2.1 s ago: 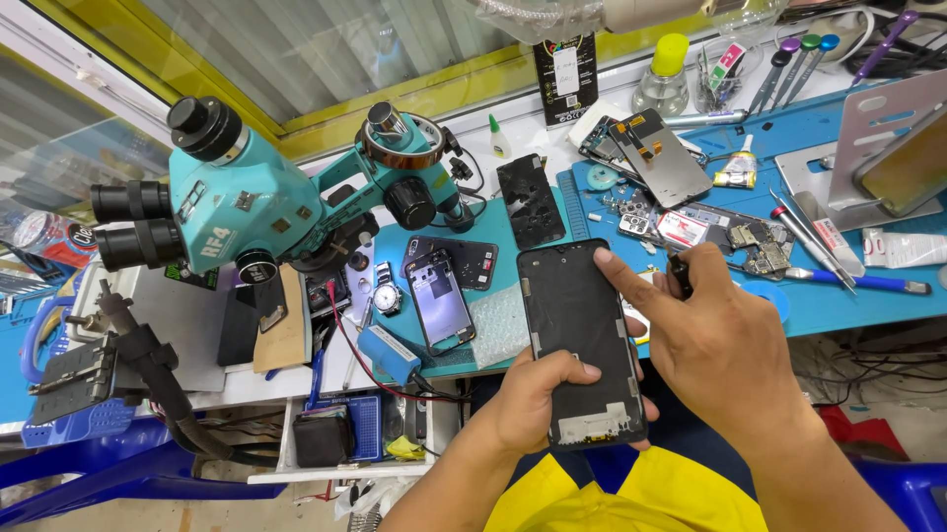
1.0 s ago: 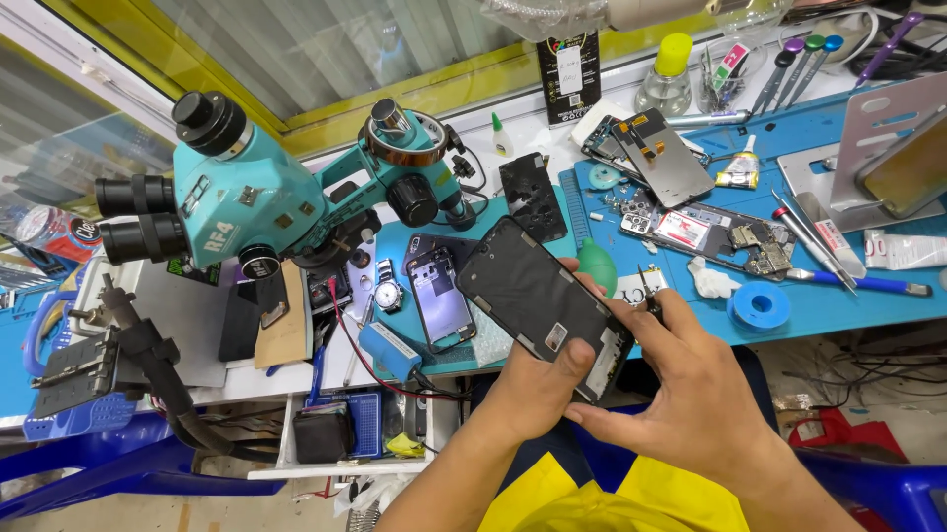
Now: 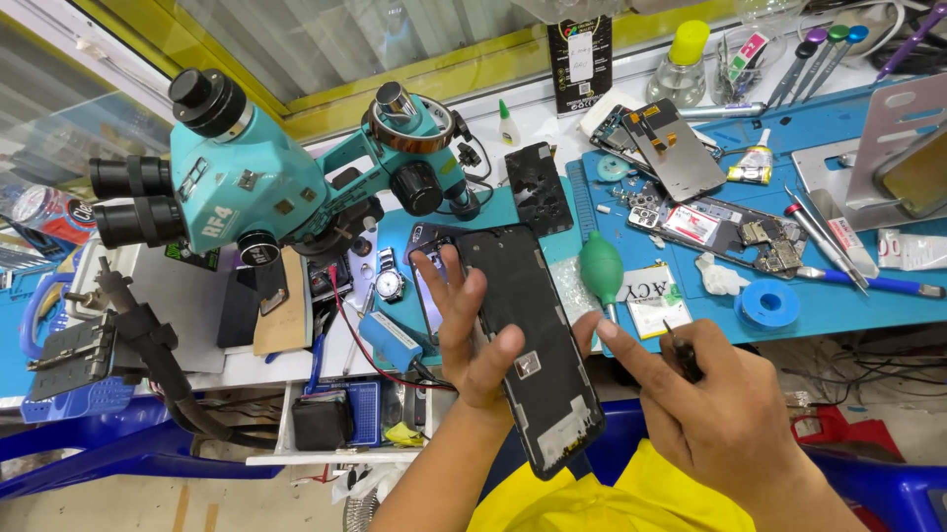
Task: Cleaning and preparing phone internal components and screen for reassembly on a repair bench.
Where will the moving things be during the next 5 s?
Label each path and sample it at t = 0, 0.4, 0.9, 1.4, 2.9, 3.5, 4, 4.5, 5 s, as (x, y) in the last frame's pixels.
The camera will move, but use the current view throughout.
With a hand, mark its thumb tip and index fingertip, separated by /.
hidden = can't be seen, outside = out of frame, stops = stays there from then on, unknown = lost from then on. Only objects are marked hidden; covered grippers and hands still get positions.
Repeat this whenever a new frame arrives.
black phone screen assembly: (530, 349) (559, 388) (506, 367) (497, 322) (565, 312) (561, 314) (563, 314) (574, 318) (565, 314)
thin black-handled metal tool: (684, 355) (674, 322) (700, 297) (688, 291) (653, 312) (628, 329) (621, 317) stops
left hand: (590, 331)/(521, 335) (624, 391)/(555, 381) (566, 409)/(488, 268) (498, 363)/(492, 228) (567, 302)/(594, 260) (572, 312)/(587, 263) (581, 315)/(593, 264) (593, 319)/(601, 268) (585, 317)/(597, 286)
right hand: (649, 368)/(613, 328) (640, 342)/(599, 300) (668, 325)/(636, 275) (669, 317)/(614, 272) (650, 333)/(638, 282) (637, 340)/(610, 291) (629, 339)/(614, 291) (624, 326)/(621, 286) (625, 328)/(618, 287)

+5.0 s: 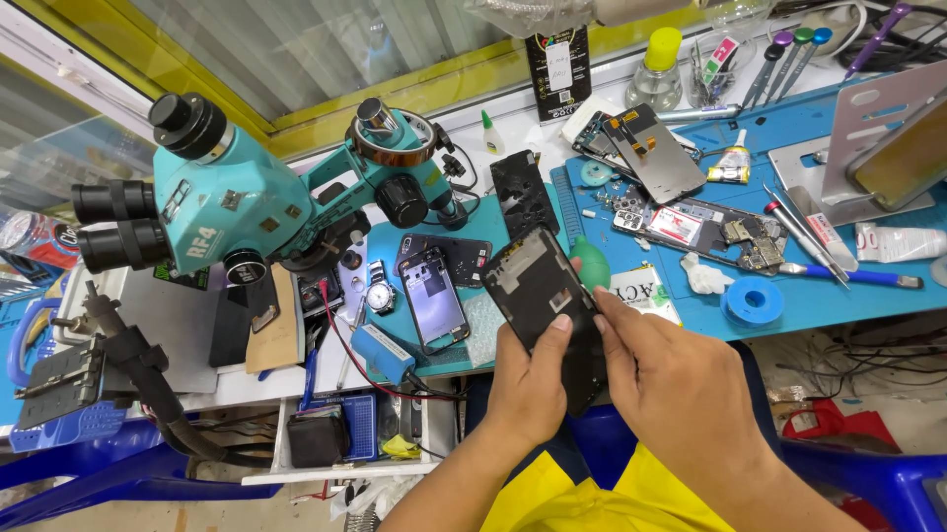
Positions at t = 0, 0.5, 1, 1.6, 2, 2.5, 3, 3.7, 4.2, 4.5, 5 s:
black phone screen assembly: (549, 316) (514, 296) (520, 301) (519, 300) (521, 302) (531, 306) (566, 329) (578, 353) (562, 348) (569, 347) (576, 341)
thin black-handled metal tool: (599, 314) (597, 313) hidden hidden hidden hidden (646, 332) (669, 314) (668, 312) (667, 312) hidden
left hand: (568, 318)/(580, 287) (520, 290)/(529, 240) (528, 295)/(536, 247) (528, 295)/(530, 246) (529, 297)/(535, 247) (548, 308)/(556, 258) (587, 335)/(603, 322) (587, 349)/(619, 325) (570, 349)/(599, 287) (587, 348)/(599, 280) (601, 362)/(616, 359)
right hand: (608, 328)/(600, 287) (612, 334)/(595, 287) (606, 338)/(587, 290) (606, 340)/(590, 291) (607, 343)/(589, 292) (614, 343)/(611, 327) (622, 314)/(617, 304) (640, 307)/(629, 275) (641, 350)/(614, 275) (646, 322)/(651, 280) (605, 313)/(602, 287)

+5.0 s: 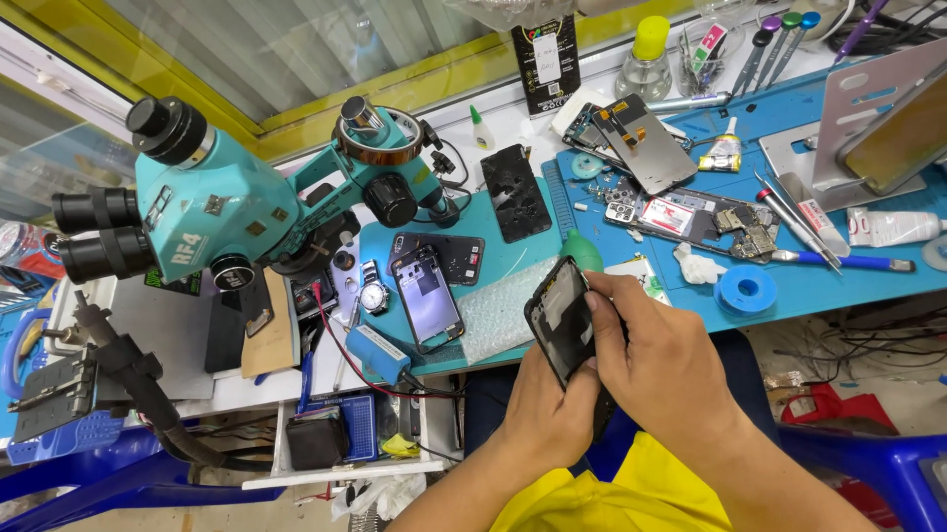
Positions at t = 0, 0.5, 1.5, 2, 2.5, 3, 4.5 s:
black phone screen assembly: (568, 337) (567, 360) (418, 345) (414, 299) (450, 299) (587, 329) (418, 281)
green rubber air blower: (583, 254) (583, 254) (583, 254) (578, 254) (564, 252) (758, 272) (626, 191)
left hand: (594, 358)/(609, 354) (568, 350)/(621, 317) (480, 356)/(451, 291) (446, 320)/(444, 259) (420, 319)/(500, 256) (524, 332)/(651, 305) (364, 313)/(453, 223)
right hand: (597, 309)/(593, 283) (680, 265)/(618, 226) (541, 373)/(524, 296) (555, 278)/(580, 290) (566, 268)/(586, 222) outside/(741, 262) (606, 218)/(643, 166)

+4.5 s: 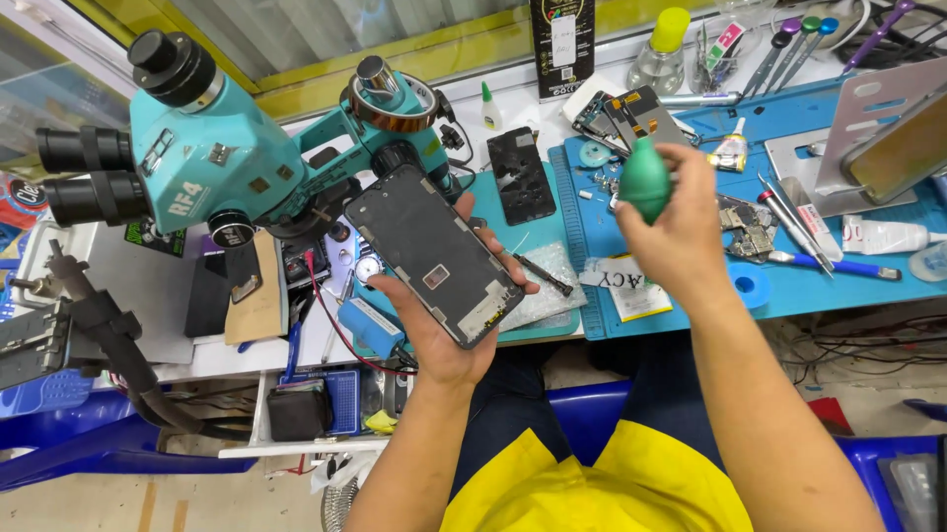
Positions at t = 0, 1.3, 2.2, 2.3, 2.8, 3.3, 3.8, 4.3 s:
black phone screen assembly: (434, 256) (537, 337) (547, 341) (547, 342) (550, 344) (543, 345) (545, 349) (546, 355)
thin black-handled metal tool: (542, 273) (627, 259) (618, 273) (612, 275) (601, 292) (578, 274) (557, 283) (556, 282)
green rubber air blower: (644, 182) (588, 236) stops
left hand: (379, 284)/(471, 200) (478, 318)/(592, 307) (519, 334)/(601, 352) (525, 339)/(607, 355) (541, 349)/(585, 341) (529, 356)/(583, 330) (539, 367)/(579, 352) (537, 354)/(561, 335)
right hand: (619, 208)/(660, 159) (610, 271)/(588, 248) (605, 286)/(577, 252) (598, 294)/(575, 253) (592, 306)/(568, 263) (586, 301)/(579, 262) (578, 317)/(567, 273) (576, 318)/(563, 275)

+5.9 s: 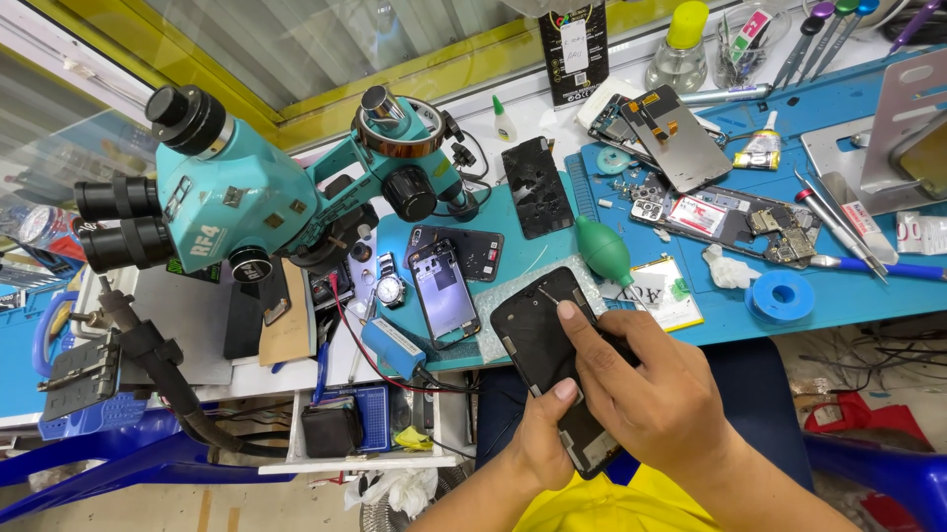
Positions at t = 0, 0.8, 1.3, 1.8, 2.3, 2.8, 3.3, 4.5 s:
black phone screen assembly: (561, 369) (571, 377) (571, 391) (568, 378) (570, 376) stops
thin black-handled metal tool: (604, 332) (622, 320) (631, 311) (611, 301) (605, 307) hidden hidden (626, 358)
left hand: (559, 389)/(561, 363) (569, 393)/(606, 347) (567, 390)/(636, 418) (561, 378)/(630, 404) (574, 383)/(631, 388) (581, 381)/(592, 321) (575, 381)/(582, 325) (586, 387)/(594, 323)
right hand: (583, 346)/(570, 307) (610, 333)/(578, 294) (634, 330)/(583, 296) (622, 325)/(585, 288) (609, 333)/(572, 288) (602, 339)/(566, 286) (593, 336)/(567, 292) (595, 335)/(574, 275)

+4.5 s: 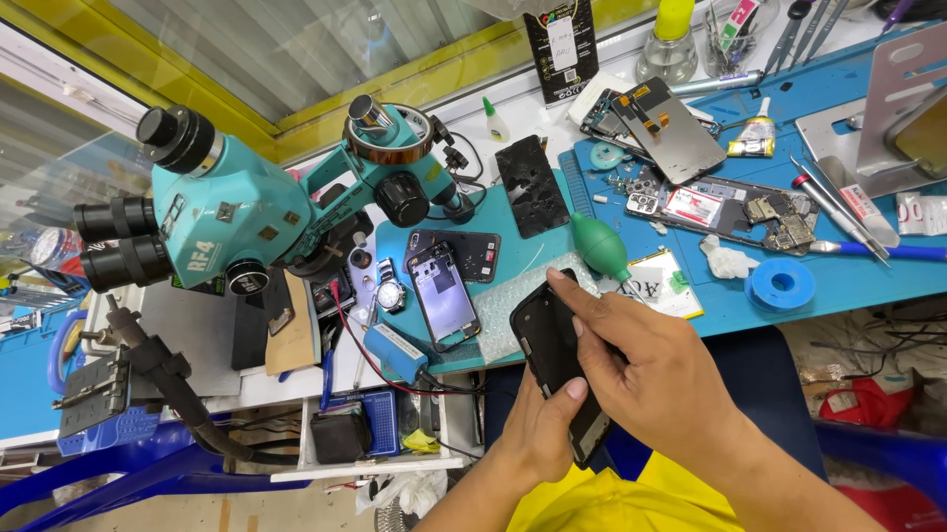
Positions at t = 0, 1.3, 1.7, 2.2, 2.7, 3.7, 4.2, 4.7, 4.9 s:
black phone screen assembly: (562, 365) (531, 333) (512, 319) (516, 316) (529, 320) (501, 320) (523, 326) (526, 322) (542, 326)
thin black-handled metal tool: (613, 352) (692, 275) (680, 288) (691, 288) (648, 296) (679, 268) (612, 350) (574, 300) (584, 292)
left hand: (576, 381)/(584, 317) (446, 322)/(593, 295) (439, 301)/(573, 279) (439, 294)/(586, 280) (472, 307)/(582, 272) (452, 332)/(542, 267) (471, 346)/(566, 281) (482, 338)/(577, 282) (488, 330)/(584, 294)
right hand: (582, 330)/(558, 271) (692, 285)/(708, 244) (674, 297)/(669, 260) (679, 287)/(685, 255) (651, 315)/(644, 257) (676, 301)/(673, 227) (587, 339)/(582, 306) (595, 330)/(580, 289) (592, 320)/(584, 287)

